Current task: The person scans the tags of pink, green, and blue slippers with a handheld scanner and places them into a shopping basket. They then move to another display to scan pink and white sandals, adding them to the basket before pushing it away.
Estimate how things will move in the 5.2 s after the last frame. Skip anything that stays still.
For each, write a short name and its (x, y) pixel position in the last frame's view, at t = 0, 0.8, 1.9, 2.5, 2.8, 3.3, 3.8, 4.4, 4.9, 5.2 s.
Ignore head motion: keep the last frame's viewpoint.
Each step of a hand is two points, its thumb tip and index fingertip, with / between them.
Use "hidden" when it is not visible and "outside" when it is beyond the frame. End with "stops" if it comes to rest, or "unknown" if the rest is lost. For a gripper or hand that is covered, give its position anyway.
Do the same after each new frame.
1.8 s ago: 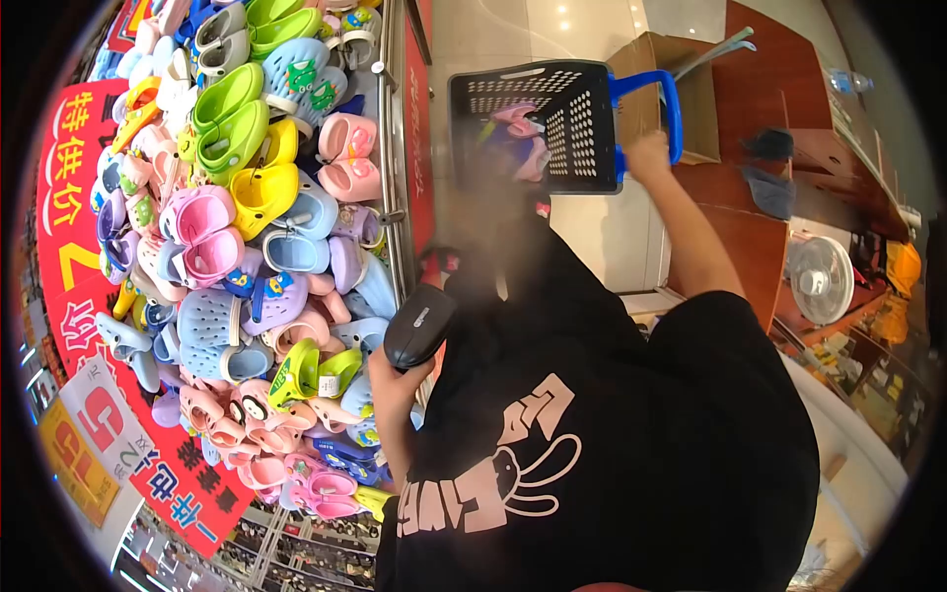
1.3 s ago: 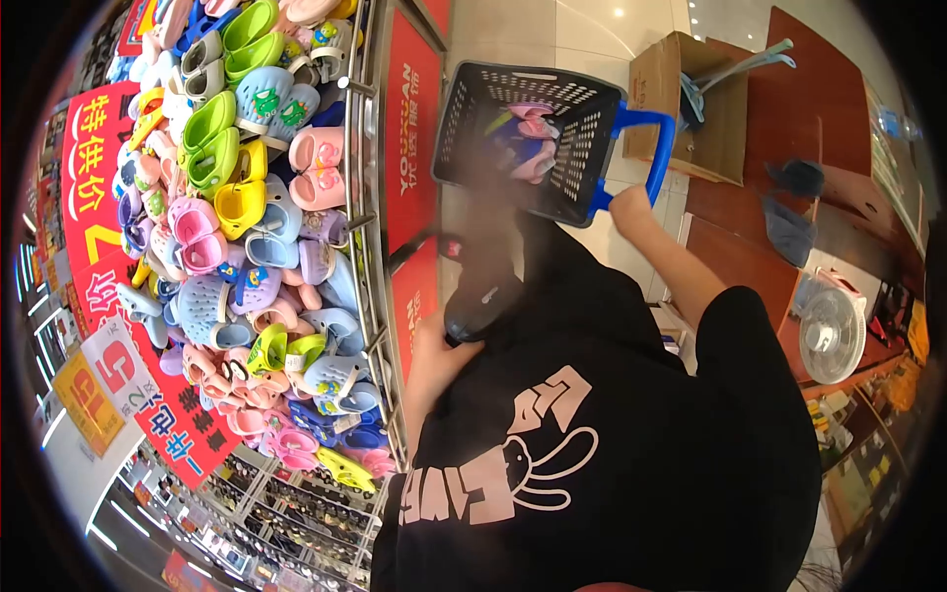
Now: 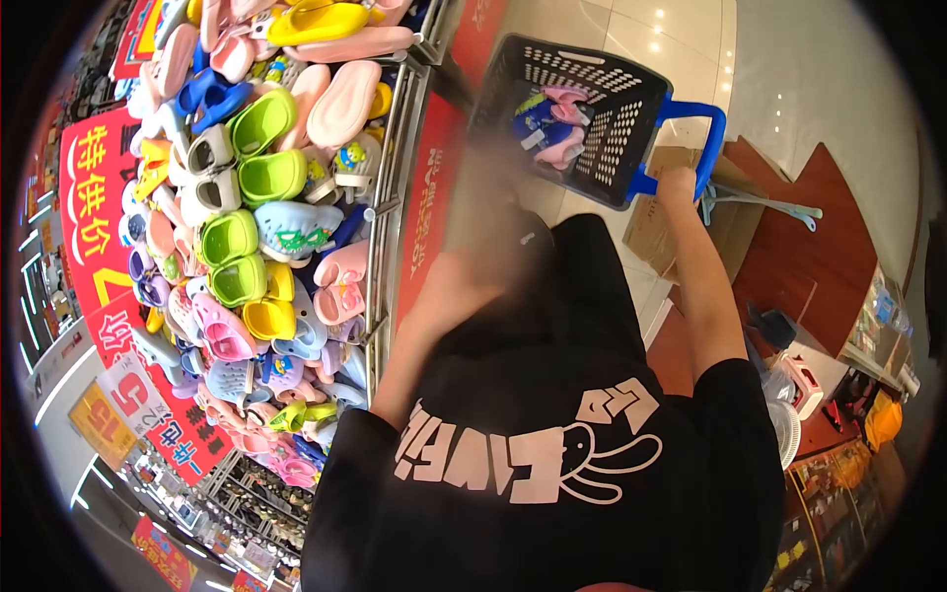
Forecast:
black shopping basket with blue handle: (570, 121) (603, 70) (618, 23) (607, 25) (607, 23) (610, 14) (623, 12) outside stops
black handheld barcode scanner: (515, 249) (626, 158) (598, 133) (588, 114) (582, 115) (579, 120) (560, 140) (537, 146) (535, 150) (545, 142)
pink slippers with purple trim: (567, 101) (567, 101) (567, 101) (567, 101) (567, 101) (567, 101) (567, 101) (567, 101) (608, 91) (585, 77)
left hand: (497, 285)/(496, 252) (620, 182)/(596, 171) (593, 131)/(576, 125) (581, 121)/(561, 117) (570, 123)/(552, 121) (563, 124)/(548, 127) (548, 154)/(530, 156) (544, 164)/(532, 144) (538, 157)/(520, 139) (548, 147)/(527, 132)
right hand: (668, 192)/(670, 195) (692, 137)/(692, 139) (715, 90)/(718, 97) (706, 108)/(706, 112) (708, 107)/(706, 108) (718, 58)/(722, 69) (727, 37)/(735, 48) (615, 44)/(619, 44) (588, 55)/(590, 51) (574, 50)/(578, 46)

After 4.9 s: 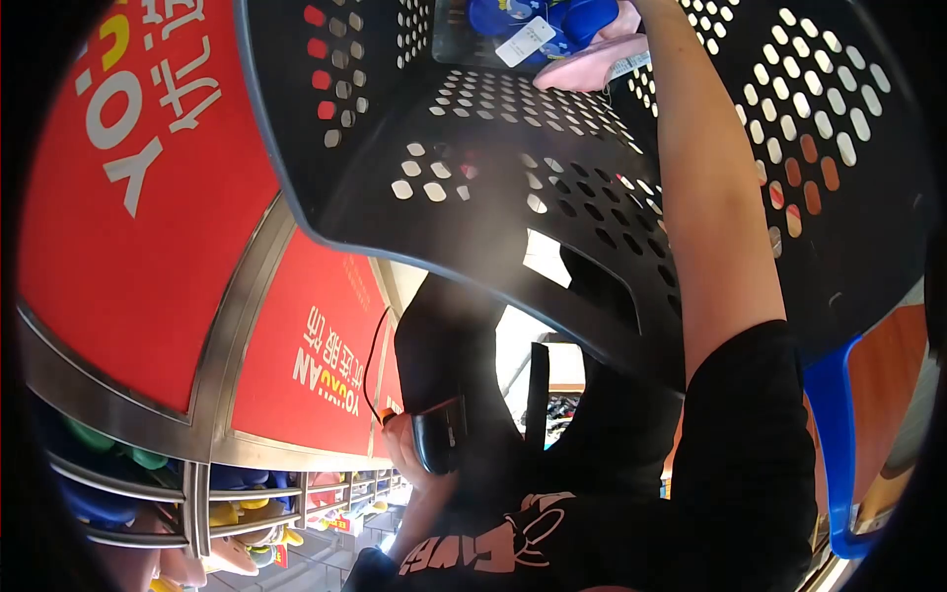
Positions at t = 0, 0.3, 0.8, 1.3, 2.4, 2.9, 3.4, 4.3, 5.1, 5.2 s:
black handheld barcode scanner: (440, 437) (454, 437) (479, 439) (423, 510) hidden hidden hidden hidden hidden hidden
pink slippers with purple trim: (624, 15) outside hidden hidden hidden hidden hidden hidden hidden hidden
left hand: (450, 432)/(410, 413) (463, 435)/(417, 415) (474, 453)/(445, 432) (440, 530)/(423, 505) unknown

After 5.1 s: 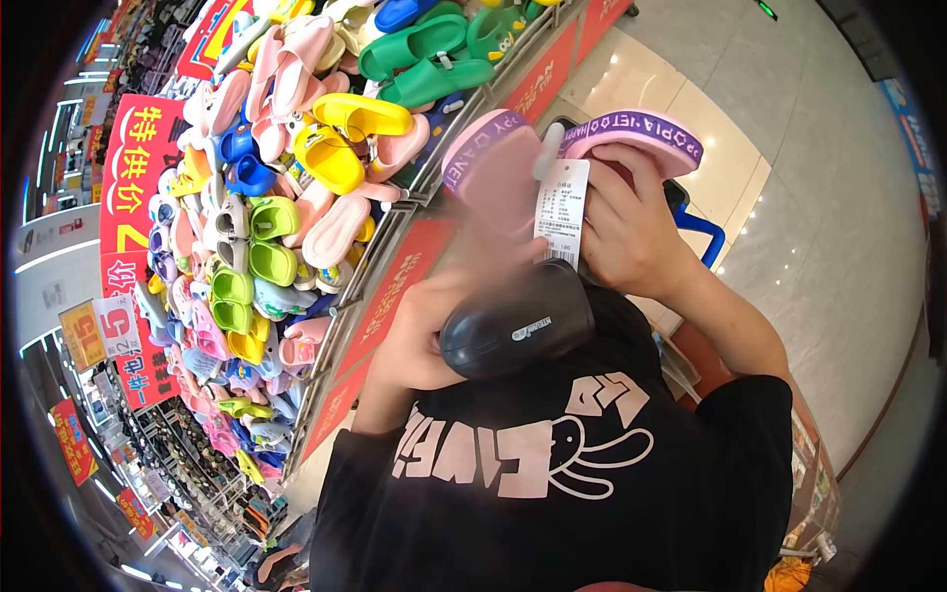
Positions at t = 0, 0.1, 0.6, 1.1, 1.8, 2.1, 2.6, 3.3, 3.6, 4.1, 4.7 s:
black handheld barcode scanner: (515, 323) (495, 332) (427, 298) (441, 257) (355, 267) (316, 301) (245, 261) (230, 271) (186, 230) (193, 172) (175, 173)
pink slippers with purple trim: (565, 160) (565, 159) (555, 146) (550, 154) (567, 159) (558, 216) (330, 136) (215, 134) stops
left hand: (519, 350)/(528, 274) (495, 357)/(497, 276) (421, 361)/(432, 309) (445, 296)/(464, 272) (361, 312)/(379, 263) (318, 304)/(328, 282) (251, 273)/(258, 262) (233, 282)/(240, 268) (192, 235)/(194, 221) (196, 173)/(200, 169) (177, 178)/(188, 180)
right hand: (586, 248)/(578, 204) (587, 242)/(578, 201) (584, 207)/(570, 175) (578, 208)/(560, 175) (569, 211)/(560, 185) (559, 202)/(567, 200) (306, 129)/(313, 124) (257, 190)/(257, 190) (355, 172)/(352, 172) (348, 180)/(345, 160) (317, 188)/(319, 166)

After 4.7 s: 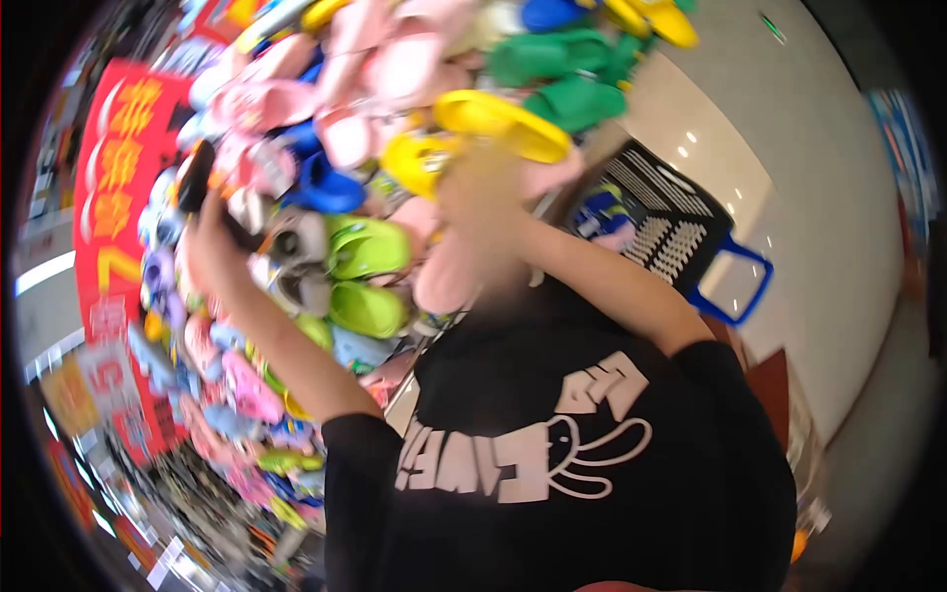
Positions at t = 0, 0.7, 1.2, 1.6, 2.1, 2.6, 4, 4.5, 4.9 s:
black shopping basket with blue handle: (651, 222) (665, 231) (659, 239) (673, 234) (697, 197) (701, 143) (710, 130) stops
black handheld barcode scanner: (200, 181) (578, 202) (742, 279) (789, 258) (786, 149) (753, 102) (642, 198) (661, 201) (671, 124)
light pink slippers with cartoon decoration: hidden (623, 243) (623, 243) (623, 243) (623, 243) (623, 243) (640, 186) (657, 165) (713, 206)
left hand: (205, 190)/(218, 191) (575, 250)/(576, 202) (743, 310)/(733, 267) (790, 283)/(779, 247) (795, 171)/(776, 145) (763, 121)/(753, 116) (651, 205)/(637, 192) (666, 210)/(657, 202) (693, 151)/(683, 151)
right hand: (445, 217)/(446, 187) (762, 274)/(774, 271) (744, 299)/(738, 312) (742, 307)/(737, 315) (760, 266)/(756, 272) (783, 179)/(784, 188) (644, 183)/(645, 179) (686, 153)/(684, 152) (816, 143)/(805, 147)

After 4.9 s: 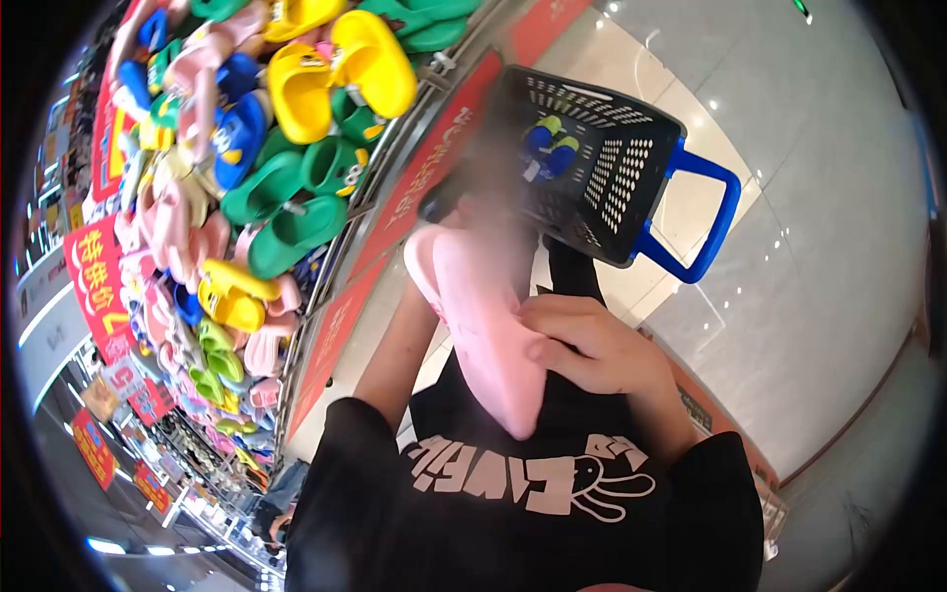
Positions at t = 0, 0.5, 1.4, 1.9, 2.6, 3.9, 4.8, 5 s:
black handheld barcode scanner: (444, 201) (412, 224) (332, 286) (237, 394) (207, 410) (279, 417) (282, 415) (243, 401)
light pink slippers with cartoon decoration: (476, 318) (517, 320) (433, 289) (325, 307) (303, 373) (330, 324) (290, 286) (247, 290)
left hand: (468, 239)/(466, 234) (517, 265)/(515, 256) (342, 286)/(353, 276) (249, 426)/(247, 388) (226, 443)/(212, 397) (306, 446)/(295, 425) (295, 431)/(272, 411) (262, 425)/(241, 403)
right hand: (525, 350)/(520, 335) (498, 417)/(507, 373) (435, 334)/(415, 328) (331, 375)/(324, 328) (266, 389)/(262, 356) (333, 384)/(334, 341) (323, 324)/(311, 301) (259, 316)/(255, 288)

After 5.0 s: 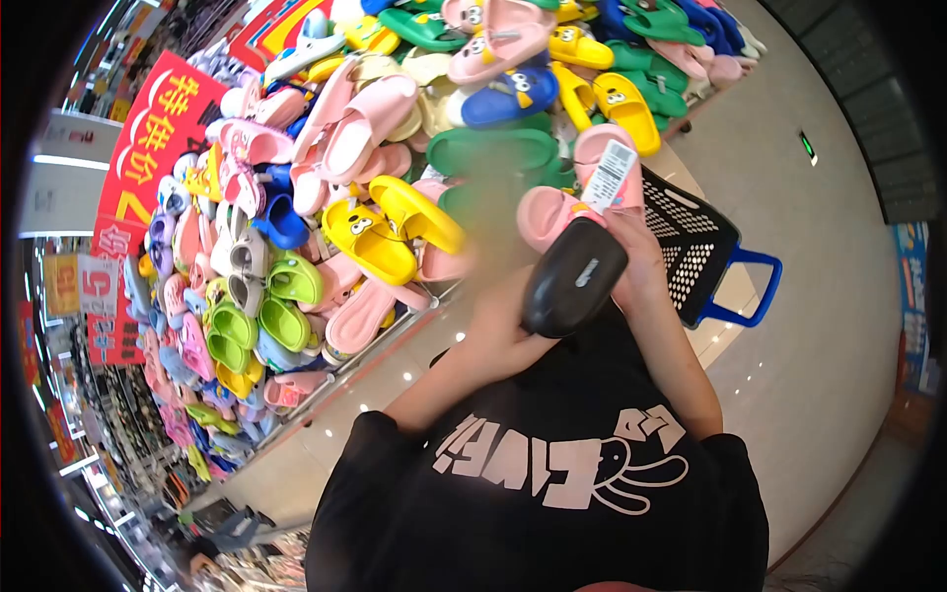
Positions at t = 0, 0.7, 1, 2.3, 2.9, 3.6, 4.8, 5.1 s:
black shopping basket with blue handle: (678, 244) (678, 244) (678, 244) (672, 246) (682, 253) (724, 241) (705, 210) (705, 210)
black handheld barcode scanner: (574, 278) (489, 285) (506, 285) (624, 290) (715, 277) (755, 245) (656, 222) (650, 217)
light pink slippers with cartoon decoration: (584, 189) (433, 129) (442, 135) (461, 145) (461, 145) (461, 145) hidden hidden
blue and green slippers: (625, 240) (625, 240) (625, 240) (625, 240) (625, 240) (625, 240) (661, 216) (649, 227)
left hand: (570, 322)/(566, 281) (500, 326)/(479, 285) (510, 324)/(494, 285) (607, 320)/(616, 283) (698, 303)/(707, 265) (742, 261)/(749, 237) (660, 232)/(654, 216) (655, 226)/(648, 208)
right hand: (610, 211)/(603, 190) (444, 145)/(440, 133) (436, 164)/(439, 138) (754, 301)/(762, 310) (741, 321)/(736, 326) (742, 314)/(737, 316) (686, 210)/(685, 206) (664, 209)/(663, 208)

